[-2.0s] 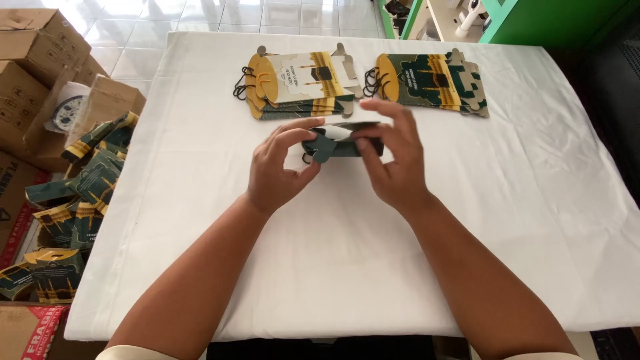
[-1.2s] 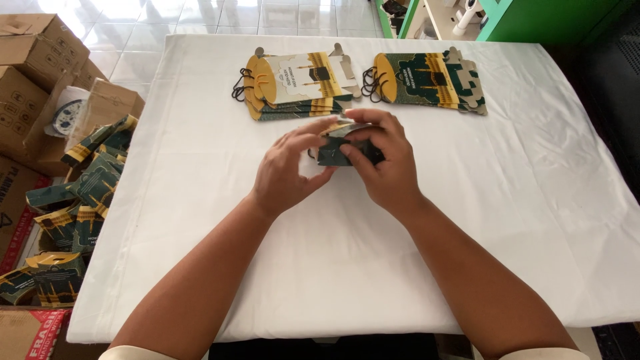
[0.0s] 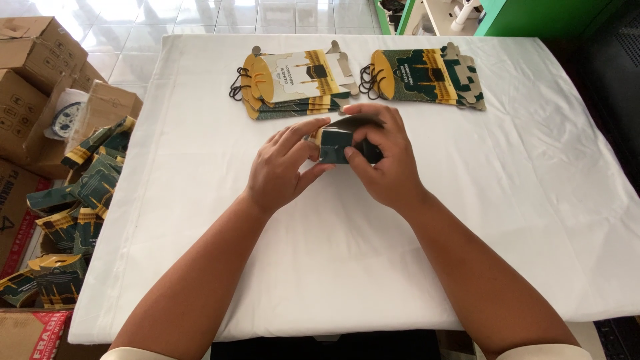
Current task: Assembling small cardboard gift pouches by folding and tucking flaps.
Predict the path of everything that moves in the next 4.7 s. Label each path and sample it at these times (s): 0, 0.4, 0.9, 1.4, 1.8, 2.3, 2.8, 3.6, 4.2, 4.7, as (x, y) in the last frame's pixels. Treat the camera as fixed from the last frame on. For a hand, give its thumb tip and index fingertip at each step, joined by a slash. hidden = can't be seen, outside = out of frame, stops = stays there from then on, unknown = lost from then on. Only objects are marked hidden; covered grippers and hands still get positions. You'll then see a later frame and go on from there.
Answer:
green and yellow cardboard gift pouch: (345, 141) (345, 140) (331, 129) (330, 140) (328, 145) (324, 136) (318, 137) (326, 124) (324, 120) (319, 126)
left hand: (334, 165)/(315, 158) (332, 163)/(314, 158) (311, 147)/(291, 136) (333, 157)/(336, 134) (340, 170)/(331, 151) (334, 157)/(322, 144) (336, 161)/(318, 146) (307, 149)/(297, 111) (302, 137)/(289, 99) (319, 171)/(286, 94)
right hand: (344, 146)/(354, 150) (340, 151)/(354, 154) (367, 139)/(348, 115) (345, 146)/(345, 132) (336, 154)/(334, 142) (332, 168)/(333, 134) (338, 156)/(331, 140) (350, 141)/(351, 117) (345, 145)/(374, 95) (324, 162)/(334, 130)

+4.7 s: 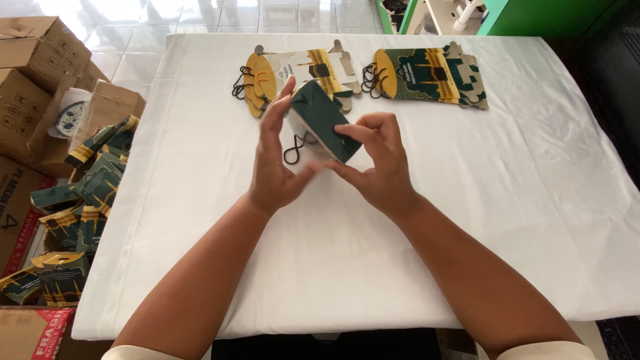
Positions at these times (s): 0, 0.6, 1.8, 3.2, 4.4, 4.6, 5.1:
green and yellow cardboard gift pouch: (322, 124) (340, 149) (338, 135) (333, 143) (350, 123) (328, 136) (328, 138)
left hand: (322, 168)/(290, 92) (343, 192)/(335, 156) (355, 187)/(332, 137) (317, 167)/(316, 131) (334, 150)/(286, 97) (347, 173)/(299, 96) (337, 169)/(310, 109)
right hand: (327, 160)/(337, 128) (343, 159)/(343, 136) (319, 186)/(365, 96) (342, 161)/(350, 128) (371, 123)/(382, 95) (352, 147)/(351, 108) (357, 157)/(370, 117)

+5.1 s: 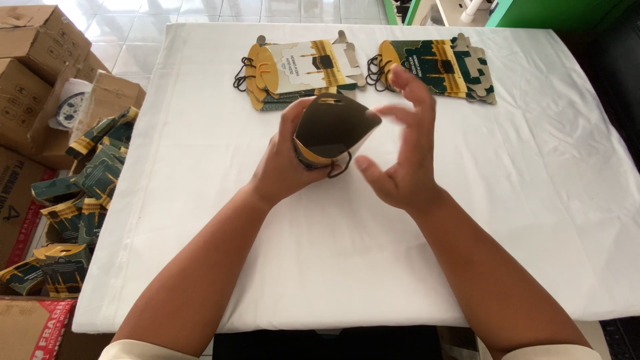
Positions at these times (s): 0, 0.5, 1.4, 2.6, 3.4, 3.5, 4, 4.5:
left hand: (339, 165)/(311, 102) (335, 171)/(311, 106) (338, 172)/(321, 113) (328, 154)/(324, 139) (330, 148)/(304, 99) (331, 149)/(311, 108) (321, 144)/(309, 132) (331, 146)/(314, 147)
right hand: (360, 153)/(374, 111) (348, 152)/(343, 157) (364, 134)/(349, 137) (341, 152)/(341, 132) (356, 138)/(373, 95) (355, 138)/(363, 103) (354, 140)/(366, 126) (345, 141)/(356, 137)

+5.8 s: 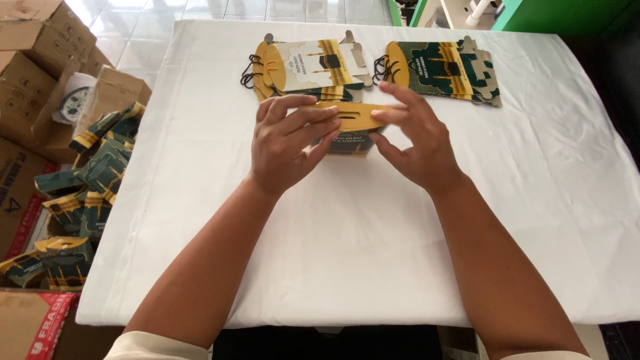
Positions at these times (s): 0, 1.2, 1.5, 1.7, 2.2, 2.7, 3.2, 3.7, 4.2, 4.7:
green and yellow cardboard gift pouch: (348, 128) (49, 188) hidden hidden hidden hidden hidden hidden hidden hidden
green and yellow cardboard gift pouch: (438, 68) (438, 68) (438, 68) (438, 68) (439, 65) (445, 65) (378, 69) (317, 96) (349, 125) (351, 126)
left hand: (339, 129)/(339, 124) outside (161, 92)/(140, 76) (302, 119)/(294, 101) (326, 146)/(322, 131) (325, 145)/(322, 131) (294, 109)/(306, 100) (300, 105)/(295, 99) (322, 131)/(312, 124) (344, 141)/(319, 101)
right hand: (373, 132)/(373, 115) (337, 163)/(333, 124) (342, 158)/(340, 132) (359, 139)/(360, 129) (436, 98)/(438, 73) (460, 74)/(454, 73) (405, 93)/(409, 84) (354, 136)/(364, 120) (362, 134)/(379, 114) (366, 135)/(376, 135)

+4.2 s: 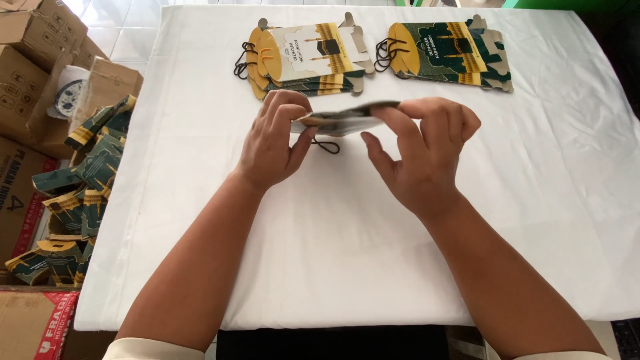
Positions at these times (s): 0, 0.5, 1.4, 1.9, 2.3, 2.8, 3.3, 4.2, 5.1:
green and yellow cardboard gift pouch: (348, 118) (360, 121) (363, 124) (359, 114) (359, 113) (355, 126) (353, 129) (360, 119) (370, 118)
left hand: (318, 127)/(306, 120) (341, 137)/(312, 96) (346, 131)/(345, 99) (366, 170)/(335, 98) (324, 131)/(314, 113) (326, 140)/(332, 121) (315, 131)/(323, 127) (360, 181)/(352, 125) (359, 165)/(359, 150)
right hand: (360, 132)/(378, 109) (364, 132)/(376, 132) (347, 159)/(380, 122) (369, 130)/(368, 98) (370, 130)/(369, 121) (357, 139)/(357, 119) (374, 130)/(369, 121) (352, 175)/(381, 128) (359, 157)/(359, 141)

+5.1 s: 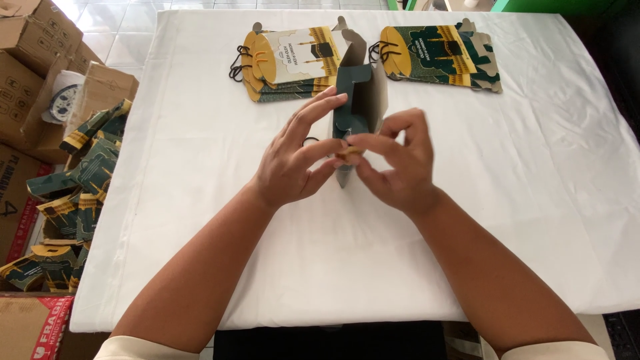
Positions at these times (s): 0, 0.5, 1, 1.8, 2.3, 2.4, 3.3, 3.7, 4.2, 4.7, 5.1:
green and yellow cardboard gift pouch: (355, 110) (351, 112) (348, 113) (339, 128) (336, 127) (336, 126) (350, 105) (352, 119) (357, 129) (353, 131) (351, 132)
left hand: (351, 162)/(351, 147) (347, 170)/(348, 142) (314, 133)/(308, 90) (356, 196)/(355, 156) (353, 191)/(344, 152) (346, 182)/(336, 156) (315, 133)/(300, 120) (321, 136)/(314, 122) (323, 135)/(336, 128) (343, 156)/(310, 148) (340, 151)/(312, 149)
right hand: (351, 154)/(350, 138) (342, 168)/(364, 137) (383, 115)/(380, 100) (345, 171)/(353, 136) (339, 169)/(351, 146) (341, 166)/(350, 152) (414, 114)/(410, 105) (388, 120)/(382, 114) (346, 136)/(351, 133) (353, 128)/(357, 133) (350, 130)/(358, 137)

